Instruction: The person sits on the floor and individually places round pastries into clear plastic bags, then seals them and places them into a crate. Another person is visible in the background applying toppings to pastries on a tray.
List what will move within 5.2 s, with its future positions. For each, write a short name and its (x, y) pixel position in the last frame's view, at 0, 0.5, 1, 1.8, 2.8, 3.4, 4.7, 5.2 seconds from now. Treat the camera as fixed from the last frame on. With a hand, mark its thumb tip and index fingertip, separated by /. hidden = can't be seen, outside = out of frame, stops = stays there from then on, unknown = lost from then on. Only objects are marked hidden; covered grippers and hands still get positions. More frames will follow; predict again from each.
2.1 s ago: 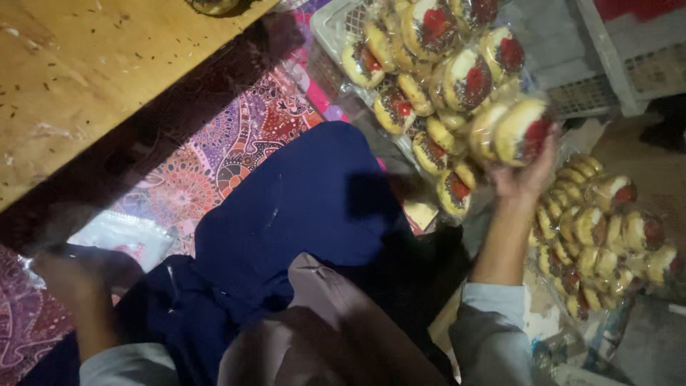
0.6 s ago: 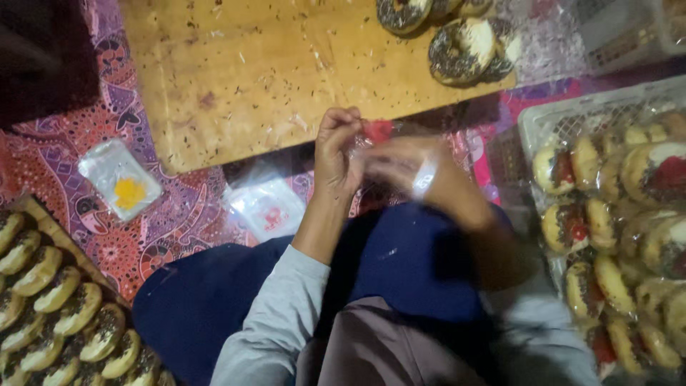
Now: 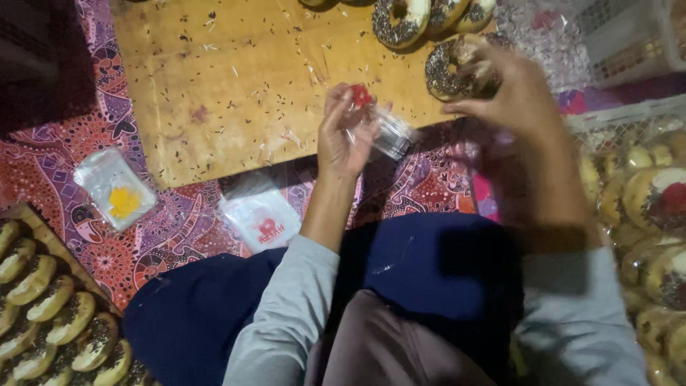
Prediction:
sprinkled donut: (456, 68) (408, 154) (300, 142) (183, 349) (180, 333) (141, 339) hidden hidden
clear plastic bag with red logo: (373, 118) (305, 123) (299, 137) (177, 343) (181, 334) (141, 340) hidden hidden
clear plastic bag with red logo: hidden hidden hidden hidden hidden hidden (234, 218) (271, 191)
left hand: (350, 93)/(349, 88) (269, 121)/(292, 107) (324, 184)/(296, 146) (167, 328)/(175, 316) (166, 347)/(171, 337) (140, 357)/(156, 365) (217, 211)/(204, 197) (259, 211)/(232, 192)
right hand: (451, 114)/(465, 52) (395, 196)/(416, 111) (311, 173)/(329, 127) (202, 326)/(202, 310) (212, 330)/(206, 299) (187, 298)/(197, 299) (247, 219)/(244, 202) (277, 223)/(265, 190)

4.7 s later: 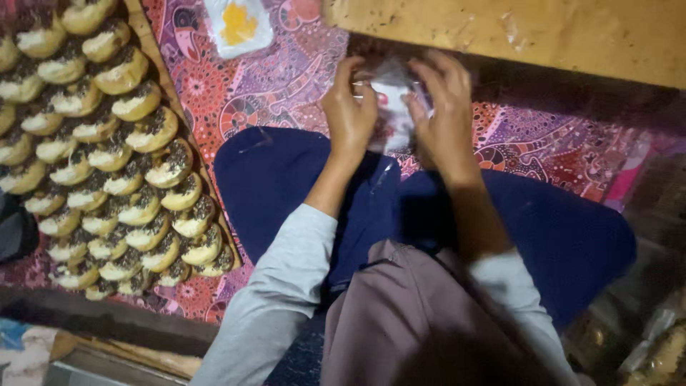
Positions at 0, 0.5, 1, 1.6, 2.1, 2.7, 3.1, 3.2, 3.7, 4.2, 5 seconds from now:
sprinkled donut: hidden hidden outside (471, 27) (418, 67) (271, 239) (303, 219) (283, 234) (293, 227) (291, 207) (458, 148)
clear plastic bag with red logo: (390, 99) (498, 82) (470, 34) (470, 32) (421, 81) (283, 214) (307, 207) (296, 215) (301, 214) (297, 201) (456, 147)
left hand: (368, 82)/(364, 58) (484, 100)/(469, 58) outside (427, 13)/outside (432, 174)/(429, 132) (259, 198)/(263, 188) (278, 201)/(282, 195) (264, 206)/(268, 198) (257, 198)/(272, 189) (270, 214)/(272, 232) (452, 150)/(451, 134)
right hand: (413, 106)/(421, 84) (459, 126)/(479, 78) outside (448, 71)/outside (405, 106)/(436, 36) (275, 213)/(270, 203) (321, 163)/(313, 143) (345, 151)/(343, 139) (311, 187)/(296, 186) (328, 186)/(340, 196) (489, 130)/(486, 128)

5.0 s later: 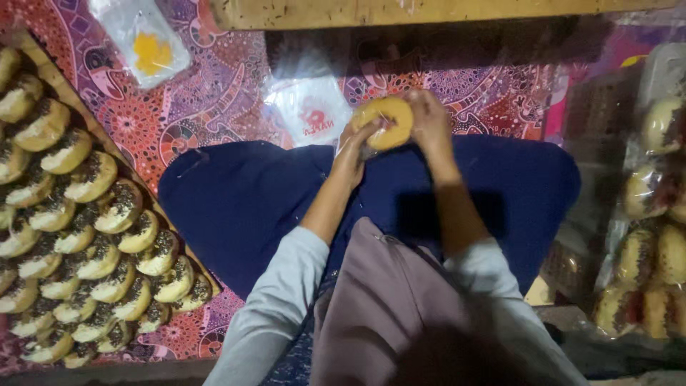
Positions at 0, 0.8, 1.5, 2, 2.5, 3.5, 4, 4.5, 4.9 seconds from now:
sprinkled donut: (370, 129) outside hidden hidden hidden hidden hidden hidden hidden
sprinkled donut: (386, 121) outside hidden hidden hidden hidden hidden hidden hidden
sprinkled donut: outside outside outside outside outside (473, 17) (406, 5) (255, 191) (247, 234)
clear plastic bag with red logo: (370, 129) outside hidden hidden hidden hidden hidden hidden hidden
clear plastic bag with red logo: (386, 121) outside hidden hidden hidden hidden hidden hidden hidden
clear plastic bag with red logo: hidden hidden (512, 84) outside outside outside outside (177, 213) (166, 261)
left hand: (379, 124)/(378, 109) (332, 88)/(318, 71) (390, 120)/(406, 96) (405, 62)/(402, 48) (524, 20)/outside outside (427, 80)/(429, 61) (230, 190)/(236, 184) (231, 204)/(233, 194)
right hand: (412, 97)/(411, 97) outside (450, 99)/(468, 70) (456, 79)/(468, 44) (544, 48)/outside (488, 50)/outside (426, 39)/outside (274, 179)/(278, 164) (237, 213)/(217, 202)

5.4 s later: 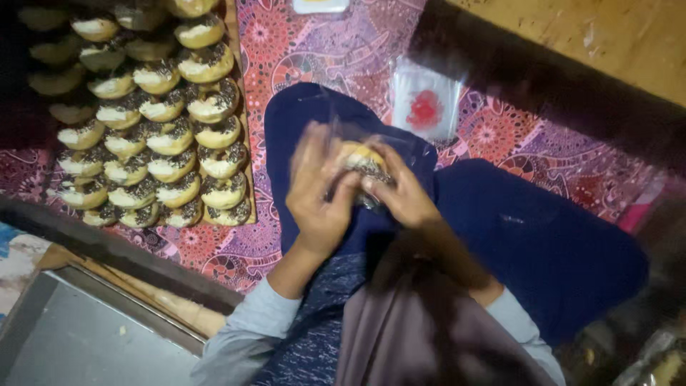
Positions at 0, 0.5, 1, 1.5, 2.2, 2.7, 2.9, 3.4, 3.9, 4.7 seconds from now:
sprinkled donut: (362, 172) (349, 117) (367, 141) (494, 141) (501, 138) stops
clear plastic bag with red logo: (367, 161) (350, 118) (368, 143) (491, 139) (501, 138) stops
clear plastic bag with red logo: hidden hidden hidden hidden (445, 102) (458, 93) (484, 90) (645, 13) outside outside
left hand: (334, 164)/(319, 145) (324, 148)/(324, 156) (348, 159)/(342, 173) (454, 109)/(450, 93) (427, 100)/(432, 88) (459, 87)/(455, 54) (461, 59)/(465, 40) (607, 37)/outside outside outside
right hand: (373, 184)/(371, 153) (394, 129)/(393, 138) (390, 156)/(395, 142) (515, 129)/(509, 127) (489, 94)/(489, 90) (479, 91)/(477, 86) (528, 96)/(535, 77) (586, 69)/(641, 9) outside outside

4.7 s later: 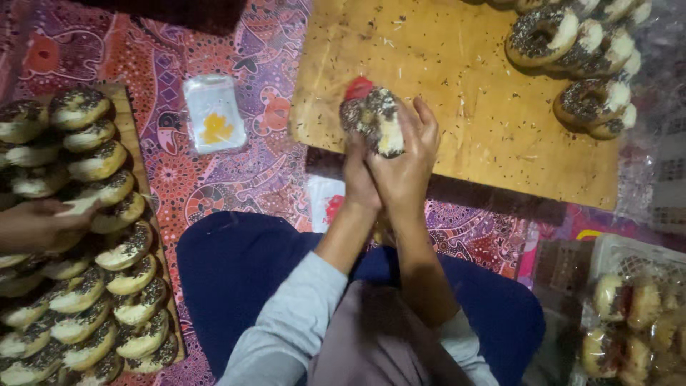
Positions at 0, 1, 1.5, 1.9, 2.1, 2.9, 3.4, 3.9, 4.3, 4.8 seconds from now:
sprinkled donut: (374, 121) (278, 258) (216, 314) (218, 319) (224, 321) (238, 300) (230, 297) (233, 269) (257, 293) (260, 284)
clear plastic bag with red logo: (367, 109) (292, 242) (238, 288) (242, 291) (248, 298) (256, 280) (247, 280) (248, 258) (265, 281) (265, 279)
left hand: (344, 128)/(367, 106) (270, 250)/(272, 244) (216, 282)/(227, 279) (218, 271)/(222, 262) (230, 270)/(233, 262) (243, 277)/(245, 268) (240, 270)/(240, 260) (255, 284)/(256, 271) (234, 269)/(242, 264) (238, 301)/(240, 316)
right hand: (360, 147)/(397, 104) (300, 246)/(300, 226) (240, 285)/(255, 271) (239, 282)/(236, 272) (235, 283)/(220, 271) (266, 246)/(255, 226) (253, 276)/(239, 258) (280, 285)/(276, 246) (280, 250)/(269, 253) (297, 266)/(305, 273)

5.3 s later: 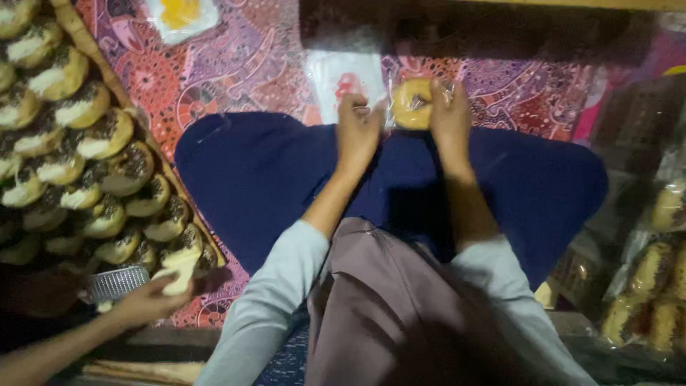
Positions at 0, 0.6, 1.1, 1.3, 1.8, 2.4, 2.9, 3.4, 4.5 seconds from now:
sprinkled donut: (411, 112) (436, 117) (426, 144) (478, 148) (579, 172) hidden hidden hidden hidden
sprinkled donut: (416, 104) (446, 108) (421, 123) (465, 126) (579, 174) hidden hidden hidden hidden
clear plastic bag with red logo: (408, 114) (431, 123) (426, 144) (478, 148) (579, 172) hidden hidden hidden hidden
clear plastic bag with red logo: (416, 104) (440, 111) (422, 120) (465, 129) (579, 174) hidden hidden hidden hidden
clear plastic bag with red logo: hidden hidden hidden hidden hidden (351, 81) (367, 60) (413, 7) outside
left hand: (379, 108)/(364, 102) (399, 102)/(396, 100) (390, 101)/(410, 103) (443, 119)/(429, 76) (488, 66)/(495, 89) (336, 70)/(335, 54) (362, 63)/(333, 17) (424, 67)/(432, 53) outside
right hand: (430, 90)/(432, 94) (457, 102)/(446, 86) (442, 174)/(440, 144) (559, 164)/(556, 104) (579, 169)/(613, 160) (636, 162)/(682, 151) (389, 56)/(389, 47) (425, 44)/outside outside

